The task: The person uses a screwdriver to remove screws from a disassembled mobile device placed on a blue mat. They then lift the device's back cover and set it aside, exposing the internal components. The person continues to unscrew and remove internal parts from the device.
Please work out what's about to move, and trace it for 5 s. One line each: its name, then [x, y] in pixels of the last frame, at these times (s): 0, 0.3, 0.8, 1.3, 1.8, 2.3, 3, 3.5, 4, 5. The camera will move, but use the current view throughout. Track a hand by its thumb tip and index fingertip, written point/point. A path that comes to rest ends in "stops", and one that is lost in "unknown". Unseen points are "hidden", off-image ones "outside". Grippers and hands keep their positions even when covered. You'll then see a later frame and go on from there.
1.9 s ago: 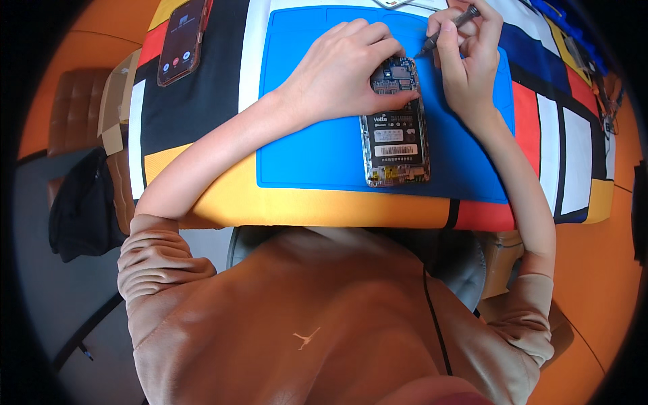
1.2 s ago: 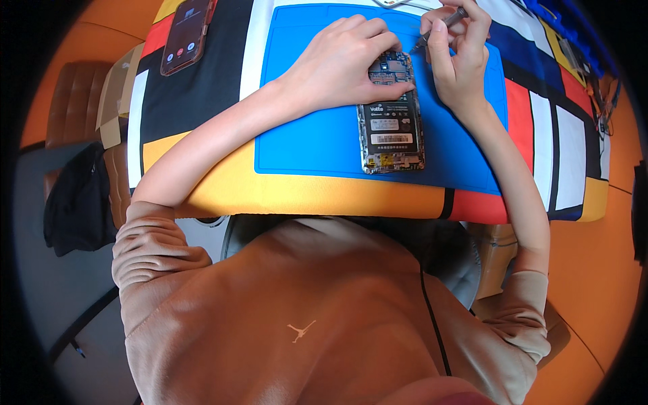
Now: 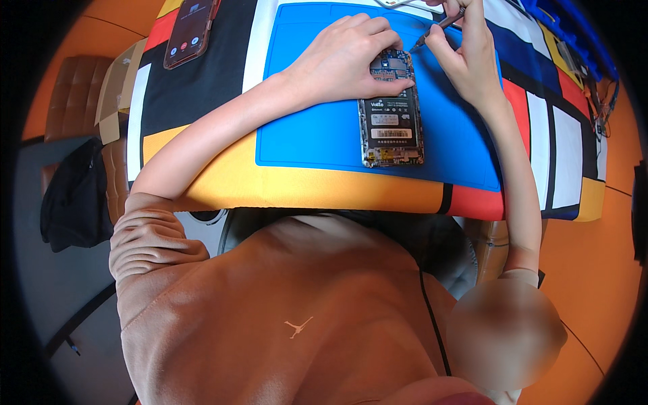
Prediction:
left hand: [408, 84]/[396, 47] [408, 85]/[395, 48] [408, 84]/[398, 47] [408, 83]/[401, 47] [404, 85]/[393, 48] [399, 60]/[395, 44] [361, 18]/[356, 12] [358, 15]/[364, 4] [364, 18]/[369, 7] [359, 17]/[365, 5]
right hand: [429, 26]/[442, 13] [431, 24]/[444, 11] [427, 24]/[443, 9] [432, 28]/[444, 13] [434, 28]/[449, 15] [436, 16]/[454, 11] [438, 16]/[445, 11] [429, 26]/[433, 12] [416, 32]/[424, 16] [421, 40]/[431, 18]

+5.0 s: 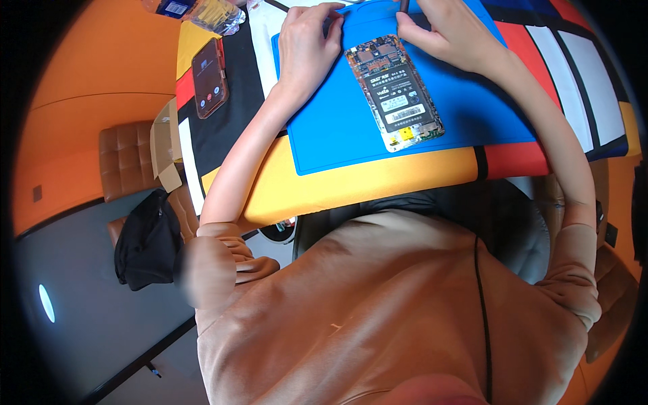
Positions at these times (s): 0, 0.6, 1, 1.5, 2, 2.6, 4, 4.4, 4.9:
dark gray precision screwdriver: [404, 9] [403, 11] [412, 13] [416, 15] [416, 9] outside [410, 20] [410, 21] [407, 14]
left hand: [339, 22]/[338, 9] [328, 26]/[331, 10] [337, 29]/[342, 17] [346, 26]/[354, 16] [349, 29]/[356, 20] [366, 32]/[358, 23] [391, 71]/[389, 46] [392, 72]/[389, 45] unknown
right hand: [393, 19]/outside [392, 19]/outside [396, 0]/outside outside outside outside [402, 5]/outside [400, 4]/outside [392, 20]/[378, 3]

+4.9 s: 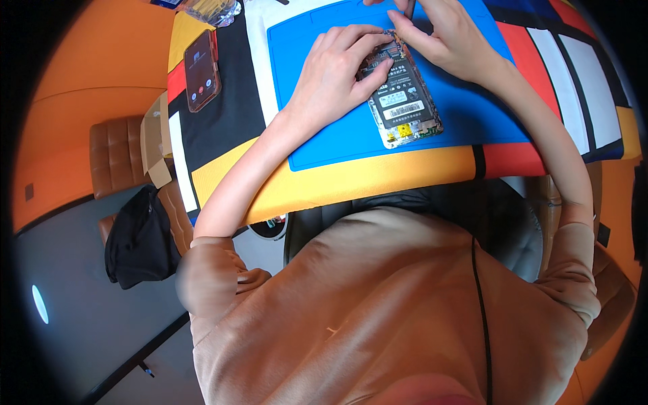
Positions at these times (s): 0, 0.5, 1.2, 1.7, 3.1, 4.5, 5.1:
dark gray precision screwdriver: [410, 9] [407, 13] hidden hidden [421, 20] outside outside
right hand: [394, 15]/outside [393, 14]/outside [393, 17]/outside [394, 19]/outside [405, 1]/outside outside outside

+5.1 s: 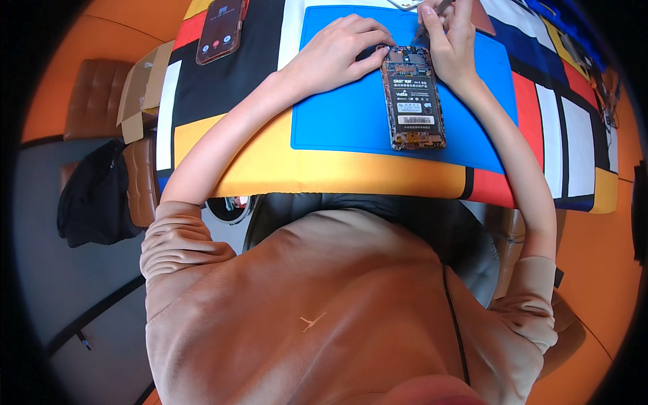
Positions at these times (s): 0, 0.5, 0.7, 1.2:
right hand: [424, 3]/outside [424, 6]/outside [412, 8]/outside [411, 18]/[419, 4]

